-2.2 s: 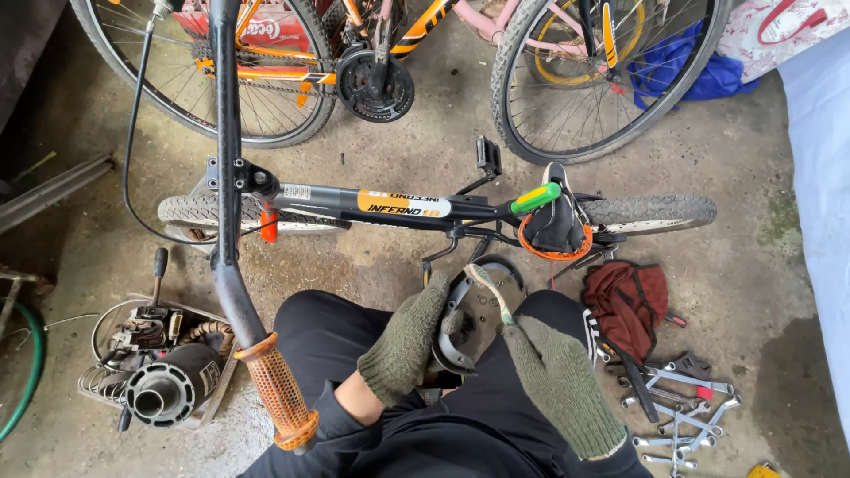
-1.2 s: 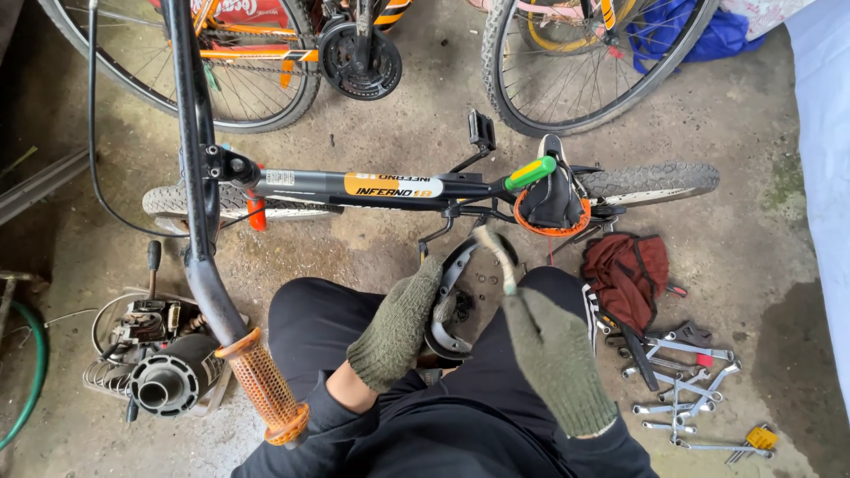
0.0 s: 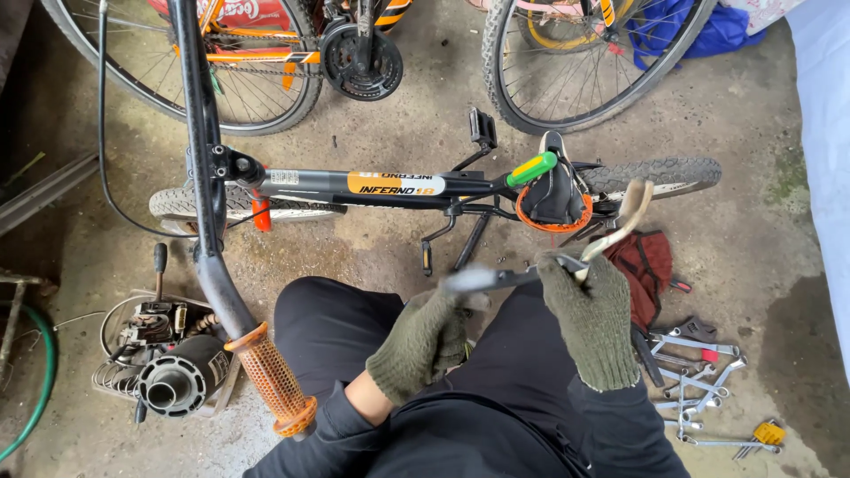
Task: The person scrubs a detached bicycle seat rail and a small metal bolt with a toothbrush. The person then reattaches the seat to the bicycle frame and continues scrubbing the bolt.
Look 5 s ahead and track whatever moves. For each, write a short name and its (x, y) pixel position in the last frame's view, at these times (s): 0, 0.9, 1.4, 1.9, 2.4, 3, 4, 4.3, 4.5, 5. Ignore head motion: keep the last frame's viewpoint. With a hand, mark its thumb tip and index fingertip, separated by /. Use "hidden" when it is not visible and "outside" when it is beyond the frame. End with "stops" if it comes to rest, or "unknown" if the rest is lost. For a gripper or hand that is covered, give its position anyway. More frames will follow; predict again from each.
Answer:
white toothbrush: (614, 238) (544, 268) (520, 254) (477, 282) (509, 260) (578, 234) (520, 264) (518, 264) (500, 294) (522, 258)
gray U-shaped seat rail: (505, 278) (444, 264) (458, 299) (442, 293) (445, 290) (425, 280) (466, 291) stops
left hand: (452, 280)/(483, 308) (439, 257)/(461, 271) (458, 274)/(474, 301) (439, 261)/(458, 292) (442, 259)/(453, 301) (418, 258)/(441, 271) (484, 315)/(467, 327) (482, 313)/(467, 325) (479, 316)/(466, 333) (473, 308)/(468, 331)
right hand: (544, 265)/(540, 266) (550, 289)/(499, 288) (534, 291)/(539, 267) (492, 312)/(502, 288) (524, 289)/(531, 269) (570, 271)/(581, 257) (538, 301)/(537, 278) (536, 305)/(538, 280) (530, 328)/(527, 310) (528, 291)/(533, 268)

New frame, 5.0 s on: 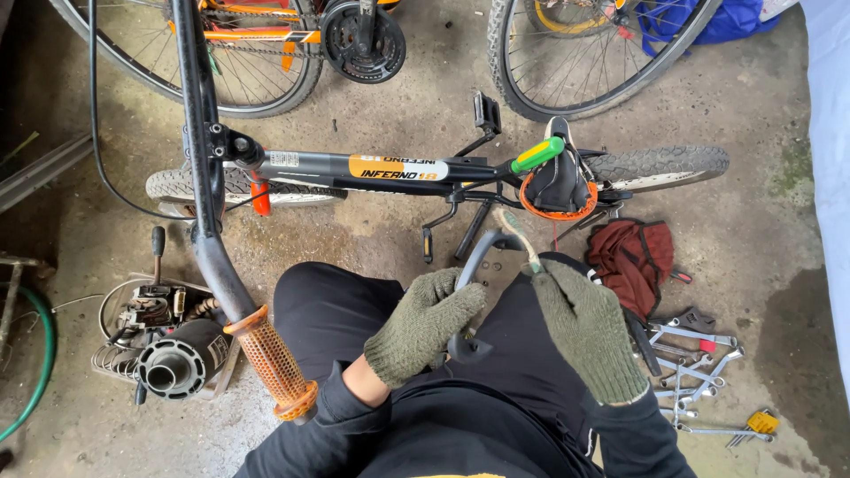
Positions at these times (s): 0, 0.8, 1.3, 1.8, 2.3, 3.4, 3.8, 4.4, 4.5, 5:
white toothbrush: (526, 246) (511, 248) (513, 241) (504, 255) (490, 262) (507, 246) (502, 276) (450, 326) (448, 330) (459, 322)
gray U-shaped seat rail: (464, 279) (451, 274) (451, 273) (455, 276) (448, 274) (436, 267) (406, 256) (431, 275) (426, 272) (415, 260)
left hand: (477, 295)/(471, 318) (462, 299)/(465, 309) (466, 299)/(465, 311) (470, 301)/(470, 313) (463, 296)/(475, 298) (451, 285)/(451, 305) (415, 250)/(424, 273) (427, 235)/(432, 269) (431, 238)/(436, 273) (418, 226)/(426, 262)
right hand: (532, 279)/(537, 256) (520, 290)/(519, 280) (518, 287)/(516, 277) (507, 290)/(502, 281) (497, 298)/(495, 280) (508, 291)/(505, 275) (513, 308)/(503, 294) (471, 344)/(469, 334) (473, 352)/(471, 342) (478, 342)/(470, 327)

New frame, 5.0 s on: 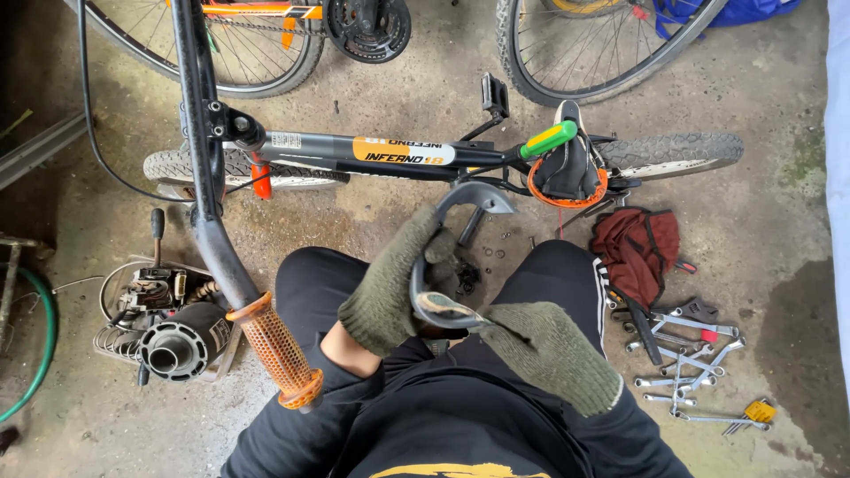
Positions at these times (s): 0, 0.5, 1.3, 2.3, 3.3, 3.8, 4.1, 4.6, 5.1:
white toothbrush: (467, 313) (470, 293) (481, 267) (494, 247) (471, 259) (512, 238) (498, 245) (493, 249) (470, 283)
gray U-shaped seat rail: (424, 250) (441, 249) (453, 268) (451, 277) (429, 272) (442, 278) (442, 281) (429, 282) (422, 281)
left hand: (428, 215)/(435, 252) (420, 211)/(450, 260) (453, 252)/(470, 275) (488, 286)/(460, 233) (459, 322)/(443, 235) (446, 276)/(466, 267) (448, 279)/(460, 268) (429, 248)/(453, 275) (476, 300)/(465, 252)
right hand: (486, 333)/(478, 318) (488, 303)/(498, 289) (488, 302)/(500, 268) (495, 287)/(503, 264) (474, 295)/(484, 279) (506, 299)/(515, 269) (499, 292)/(497, 284) (501, 294)/(501, 284) (482, 315)/(482, 311)

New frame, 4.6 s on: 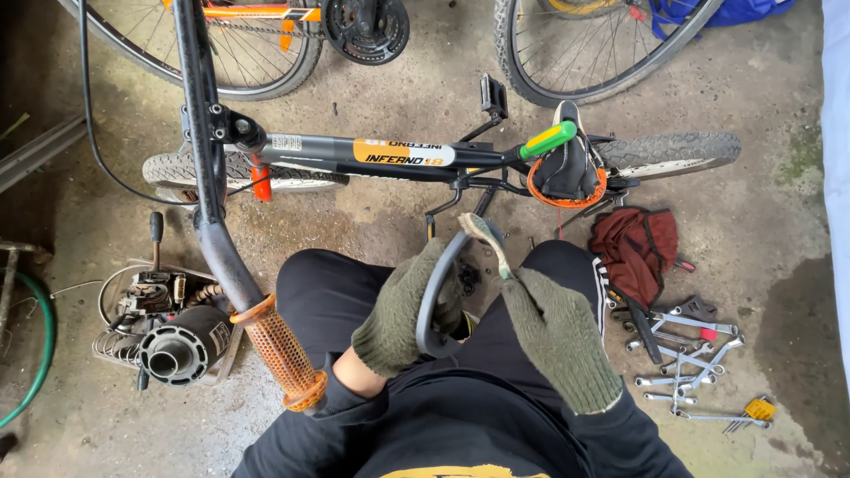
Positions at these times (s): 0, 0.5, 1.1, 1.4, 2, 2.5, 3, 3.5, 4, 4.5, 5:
white toothbrush: (497, 248) (474, 282) (448, 332) (455, 326) (457, 323) (427, 331) (463, 297) (466, 309) (460, 306) (485, 305) (575, 252)
gray U-shaped seat rail: (433, 280) (427, 279) (421, 270) (386, 252) (428, 271) (435, 257) (426, 240) (440, 233) (418, 228) (437, 250) (480, 211)
left hand: (433, 247)/(457, 274) (480, 298)/(470, 250) (444, 302)/(438, 269) (419, 290)/(422, 272) (422, 249)/(433, 266) (432, 204)/(441, 242) (450, 245)/(449, 210) (425, 215)/(449, 236) (417, 220)/(429, 236) (453, 250)/(455, 227) (464, 241)/(495, 251)
right hand: (504, 292)/(504, 283) (486, 314)/(486, 310) (482, 348)/(481, 328) (480, 346)/(479, 323) (467, 339)/(466, 330) (452, 346)/(449, 336) (471, 328)/(471, 322) (477, 348)/(467, 355) (471, 348)/(460, 364) (475, 342)/(483, 299) (533, 282)/(513, 279)

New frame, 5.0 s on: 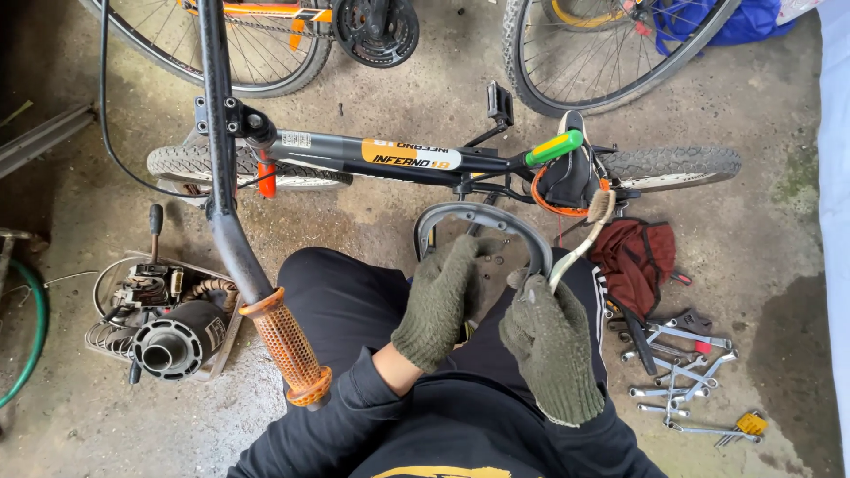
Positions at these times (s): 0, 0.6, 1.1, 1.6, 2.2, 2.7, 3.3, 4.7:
white toothbrush: (574, 256) (507, 274) (484, 264) (468, 270) (472, 259) (467, 270) (481, 251) (479, 276)
gray U-shaped seat rail: (481, 214) (413, 221) (407, 206) (394, 188) (409, 173) (398, 165) (442, 199) (431, 214)
left hand: (465, 242)/(495, 254) (436, 213)/(461, 236) (436, 201)/(440, 202) (426, 171)/(433, 180) (441, 166)/(445, 158) (426, 152)/(436, 158) (445, 182)/(475, 218) (430, 195)/(464, 238)
right hand: (532, 285)/(512, 281) (498, 317)/(487, 321) (480, 326)/(470, 311) (459, 327)/(449, 311) (465, 321)/(463, 293) (464, 316)/(463, 301) (481, 309)/(476, 286) (491, 321)/(497, 307)

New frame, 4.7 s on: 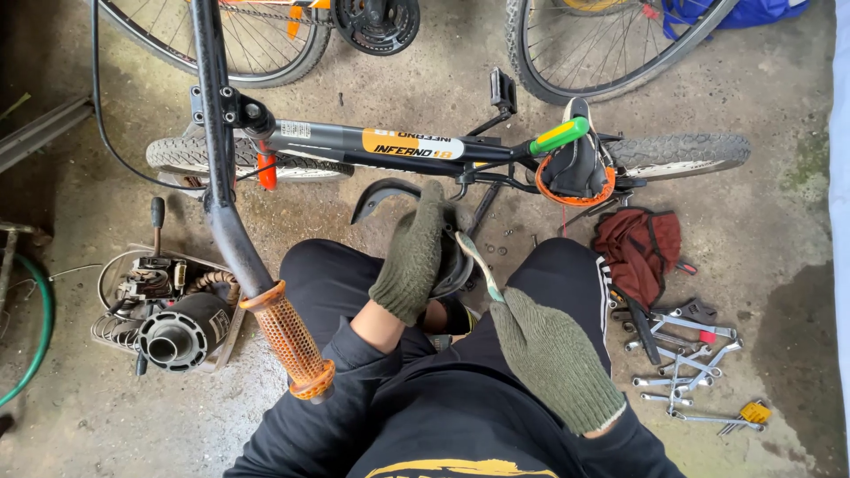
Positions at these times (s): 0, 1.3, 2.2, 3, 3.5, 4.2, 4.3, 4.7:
white toothbrush: (483, 268) (491, 258) (482, 252) (459, 276) (474, 268) (473, 278) (479, 279) (508, 259)
gray U-shaped seat rail: (436, 206) (450, 237) (471, 286) (450, 280) (466, 288) (467, 293) (471, 293) (482, 287)
left hand: (435, 186)/(470, 230) (422, 201)/(455, 202) (465, 219)/(495, 243) (410, 209)/(474, 196) (446, 205)/(498, 226) (457, 203)/(506, 221) (466, 205)/(510, 224) (484, 233)/(502, 212)
right hand: (496, 314)/(502, 300) (485, 319)/(474, 298) (491, 309)/(487, 287) (472, 337)/(469, 317) (482, 317)/(476, 301) (477, 335)/(468, 322) (479, 328)/(466, 327) (488, 307)/(480, 312)

